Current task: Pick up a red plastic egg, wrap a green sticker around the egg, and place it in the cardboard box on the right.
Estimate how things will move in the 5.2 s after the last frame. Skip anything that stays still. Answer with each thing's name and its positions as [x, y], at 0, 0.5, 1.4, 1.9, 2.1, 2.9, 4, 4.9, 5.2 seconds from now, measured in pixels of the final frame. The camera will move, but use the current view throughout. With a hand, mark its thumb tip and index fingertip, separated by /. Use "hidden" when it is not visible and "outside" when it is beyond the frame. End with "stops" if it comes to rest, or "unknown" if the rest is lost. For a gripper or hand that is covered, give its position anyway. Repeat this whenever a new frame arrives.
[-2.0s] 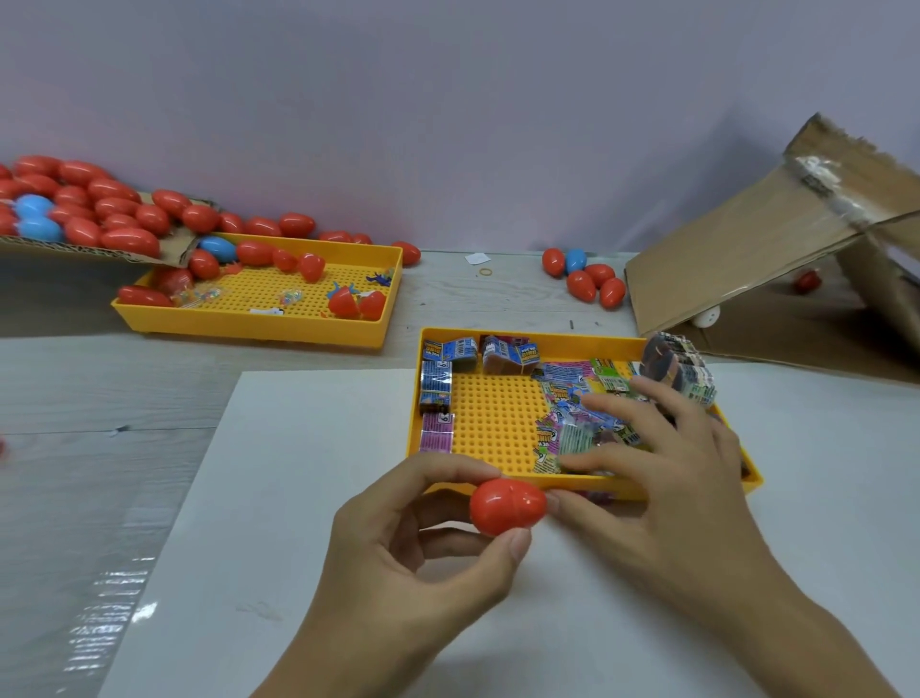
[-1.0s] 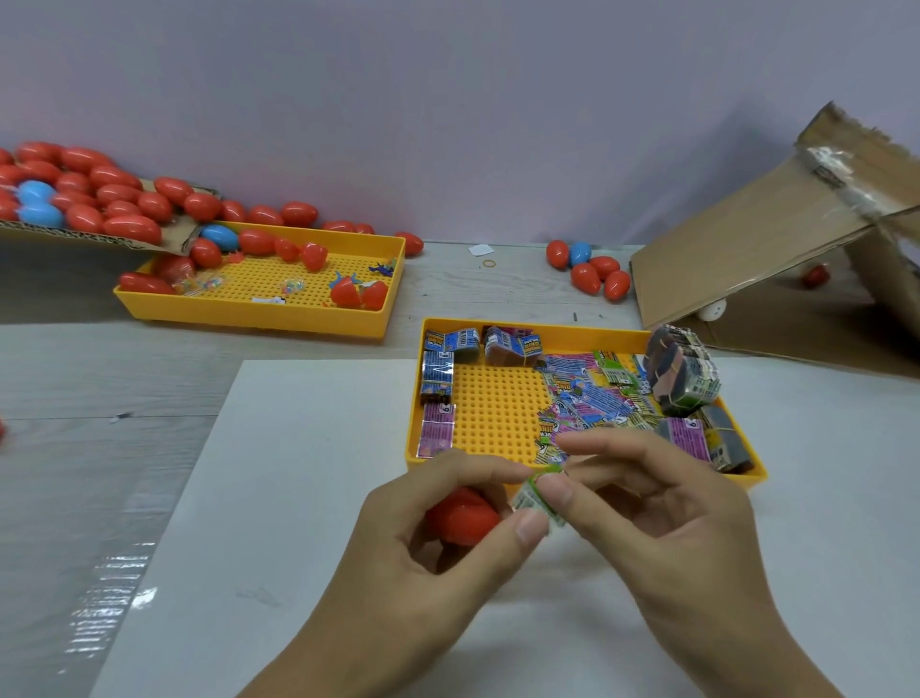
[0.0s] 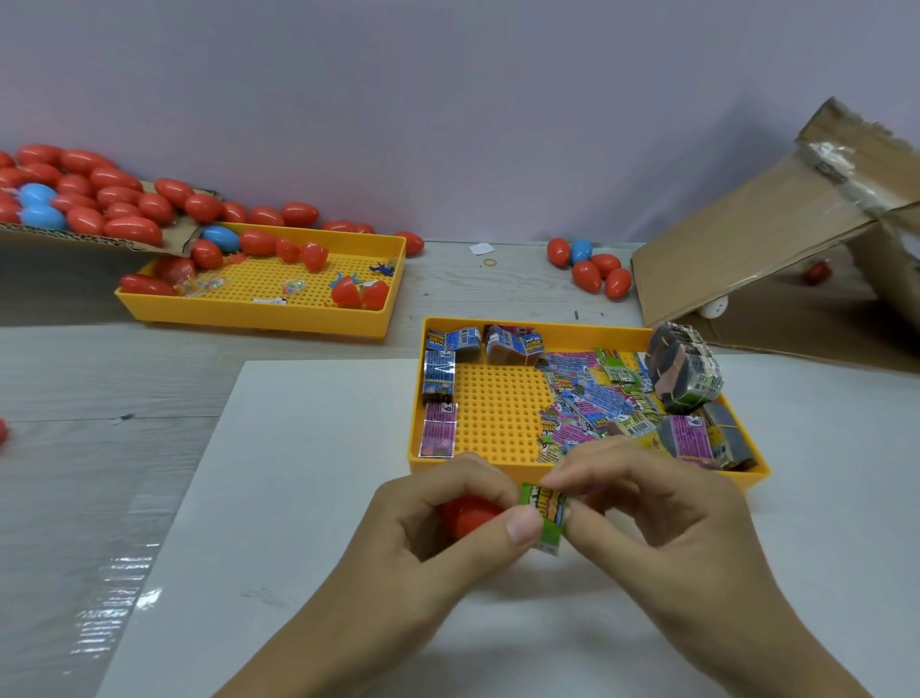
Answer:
red plastic egg: [471, 518] [460, 507] [472, 490] [489, 490] [488, 496] [467, 497] [494, 486] stops
green sticker sleeve: [543, 517] [520, 540] [559, 491] [537, 497] [540, 490] [525, 530] [534, 478] stops
left hand: [536, 526]/[537, 537] [508, 519]/[513, 534] [494, 507]/[532, 451] [529, 513]/[516, 455] [535, 519]/[514, 464] [508, 514]/[499, 477] [525, 509]/[513, 423] [516, 512]/[506, 419] [520, 508]/[501, 446]
right hand: [548, 513]/[538, 487] [535, 558]/[546, 543] [541, 518]/[576, 477] [551, 522]/[546, 486] [546, 512]/[556, 485] [538, 541]/[536, 544] [547, 515]/[527, 502] [537, 515]/[523, 522] [549, 500]/[541, 498]

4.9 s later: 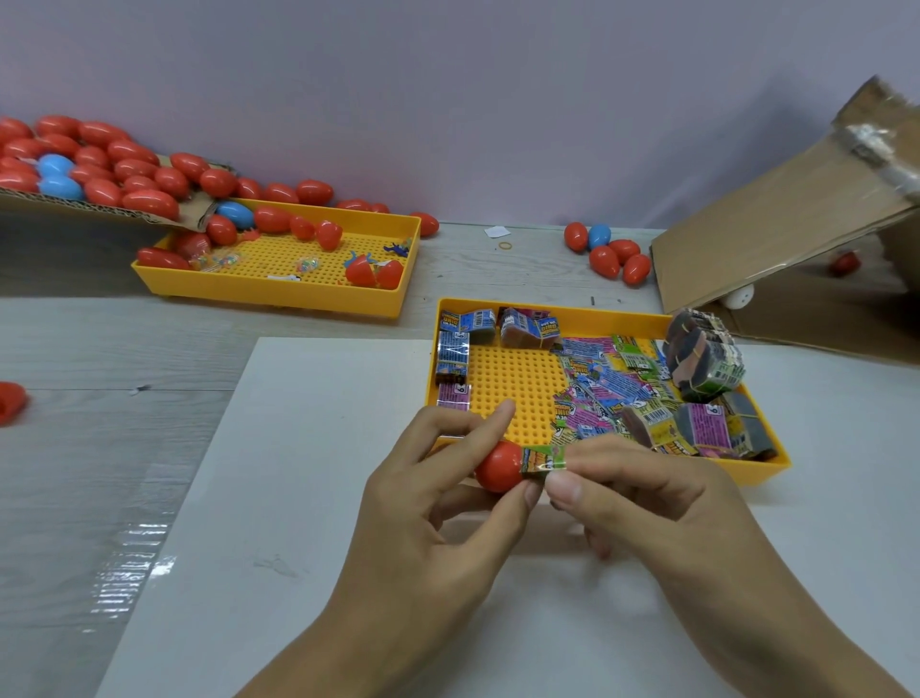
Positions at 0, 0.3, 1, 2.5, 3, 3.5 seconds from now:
red plastic egg: [505, 466] [511, 462] [545, 478] [563, 498] [549, 465] [553, 460]
green sticker sleeve: [543, 461] [544, 459] [575, 494] [580, 510] [567, 473] [567, 466]
left hand: [529, 492]/[522, 399] [535, 488]/[517, 425] [552, 506]/[539, 414] [564, 525]/[567, 435] [543, 509]/[531, 413] [533, 491]/[535, 447]
right hand: [553, 495]/[539, 501] [566, 479]/[557, 478] [578, 486]/[540, 488] [573, 470]/[528, 490] [554, 496]/[547, 452] [585, 468]/[562, 457]

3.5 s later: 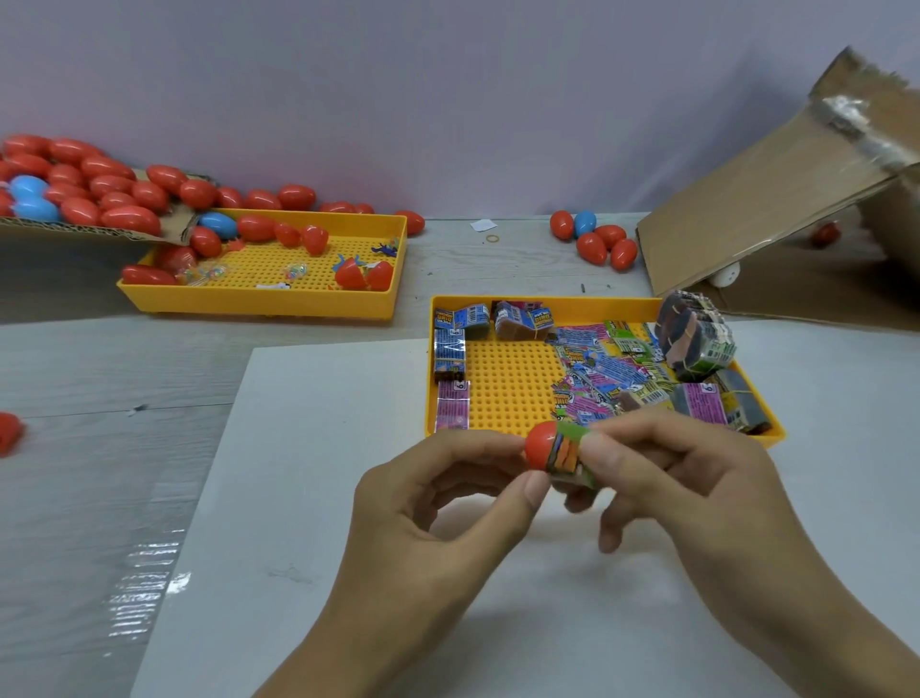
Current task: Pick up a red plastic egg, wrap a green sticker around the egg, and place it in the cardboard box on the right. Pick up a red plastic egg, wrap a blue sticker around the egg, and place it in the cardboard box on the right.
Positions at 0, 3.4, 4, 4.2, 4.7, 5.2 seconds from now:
red plastic egg: [558, 450] hidden outside hidden hidden hidden
green sticker sleeve: [572, 455] hidden outside hidden hidden hidden
red plastic egg: [411, 223] [460, 191] [517, 387] [519, 449] stops
left hand: [541, 482]/[539, 439] [449, 199]/[453, 176] [516, 435]/[496, 362] [516, 489]/[515, 424] [529, 489]/[509, 413] [516, 466]/[505, 435]
right hand: [590, 456]/[567, 447] [463, 397]/[458, 422] [525, 376]/[527, 453] [552, 388]/[559, 500] [542, 414]/[565, 504] [546, 413]/[556, 500]

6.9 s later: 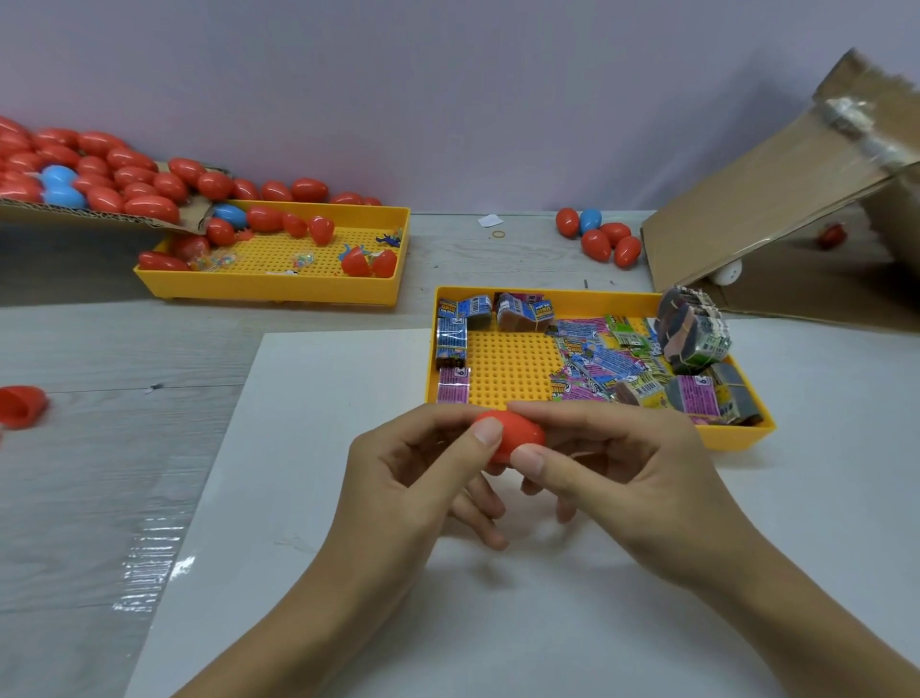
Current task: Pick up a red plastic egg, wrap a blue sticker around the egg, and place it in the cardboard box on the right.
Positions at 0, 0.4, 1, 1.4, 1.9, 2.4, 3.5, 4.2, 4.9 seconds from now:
red plastic egg: [509, 436] [467, 413] [476, 453] [478, 469] [452, 453] [460, 462] [495, 437] [476, 444] [504, 457]
blue sticker sleeve: hidden [605, 381] [603, 415] [556, 472] [522, 440] [541, 458] [551, 460] stops
left hand: [492, 434]/[513, 426] [451, 413]/[467, 401] [462, 439]/[507, 431] [559, 481]/[562, 457] [514, 438]/[519, 449] [517, 473]/[512, 486] [518, 474]/[525, 386] [510, 461]/[503, 427] [538, 481]/[543, 419]
right hand: [522, 461]/[504, 405] [540, 476]/[568, 386] [558, 439]/[541, 436] [520, 494]/[537, 518] [525, 458]/[533, 455] [536, 448]/[541, 439] [564, 437]/[543, 427] [551, 445]/[538, 432] [556, 445]/[529, 442]

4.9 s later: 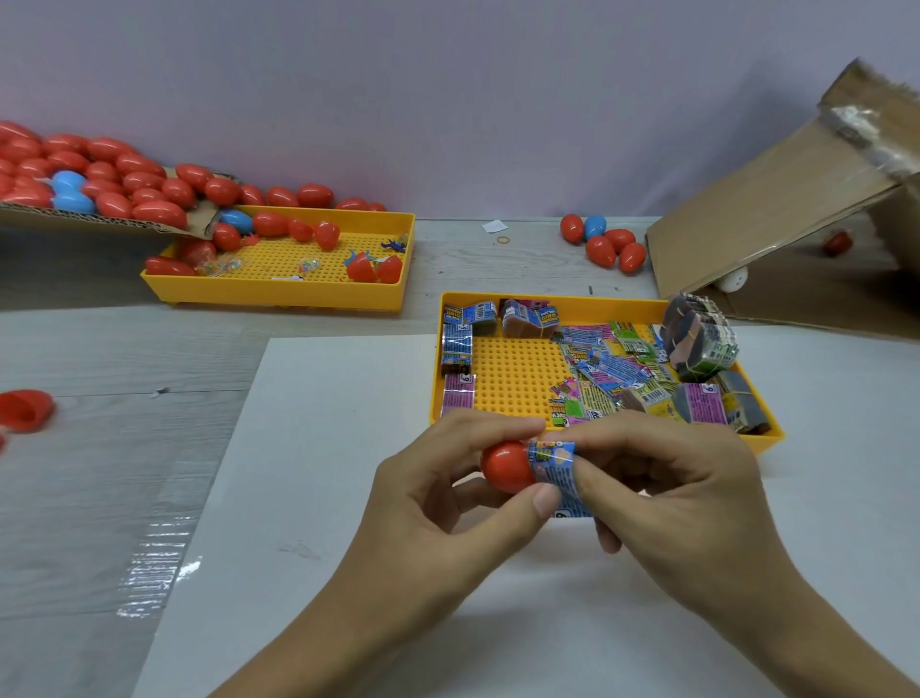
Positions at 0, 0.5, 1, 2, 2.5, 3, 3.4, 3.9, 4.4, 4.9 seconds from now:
left hand: [545, 491]/[550, 428] [524, 478]/[534, 399] [535, 490]/[531, 409] [530, 482]/[533, 425] [539, 490]/[533, 425] [534, 480]/[532, 421] [518, 468]/[515, 417] [528, 478]/[532, 423] [537, 480]/[537, 419] [492, 456]/[536, 430]
right hand: [564, 455]/[537, 451] [550, 462]/[534, 438] [581, 458]/[553, 448] [549, 464]/[537, 458] [588, 468]/[551, 461] [580, 458]/[557, 440] [570, 469]/[555, 456] [559, 481]/[547, 452] [579, 473]/[550, 451] [539, 491]/[543, 474]

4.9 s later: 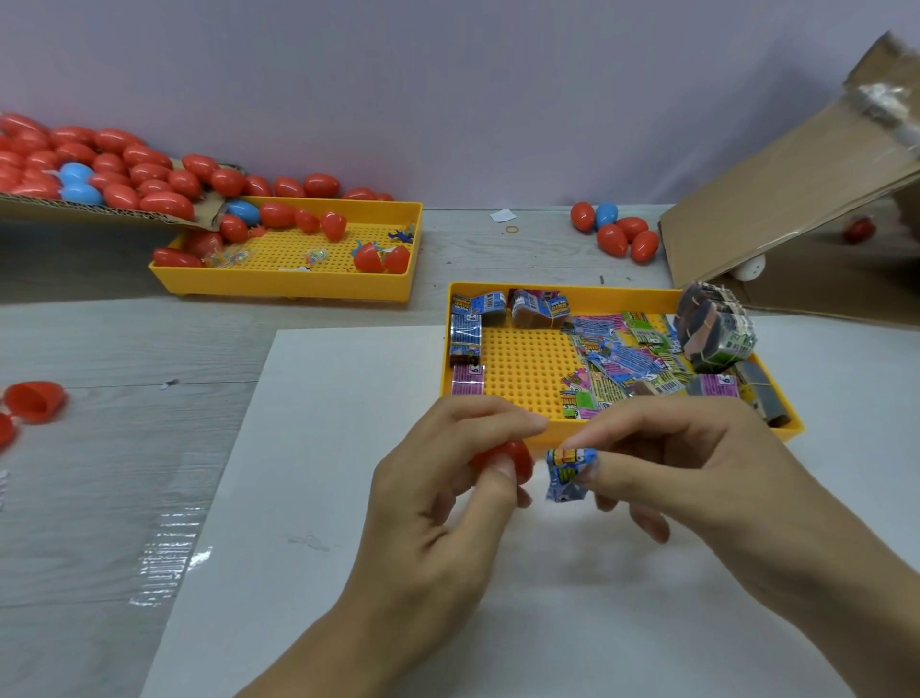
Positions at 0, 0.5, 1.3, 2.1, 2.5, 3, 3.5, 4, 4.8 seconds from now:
red plastic egg: [506, 461] [490, 460] [503, 489] [512, 478] [515, 456] [520, 452] [521, 457] [519, 466] [521, 458]
blue sticker sleeve: [569, 474] [565, 457] [533, 482] [574, 466] [571, 461] [569, 470] [570, 469] [569, 474] [569, 479]
left hand: [503, 449]/[548, 421] [558, 467]/[552, 455] [521, 460]/[551, 465] [525, 482]/[558, 470] [539, 479]/[550, 408] [551, 483]/[548, 411] [551, 484]/[552, 411] [544, 483]/[547, 419] [537, 476]/[546, 401]
right hand: [551, 484]/[556, 466] [543, 505]/[551, 460] [560, 498]/[544, 473] [569, 459]/[545, 428] [576, 453]/[549, 432] [580, 466]/[547, 443] [576, 463]/[544, 454] [577, 474]/[551, 456] [552, 480]/[555, 477]

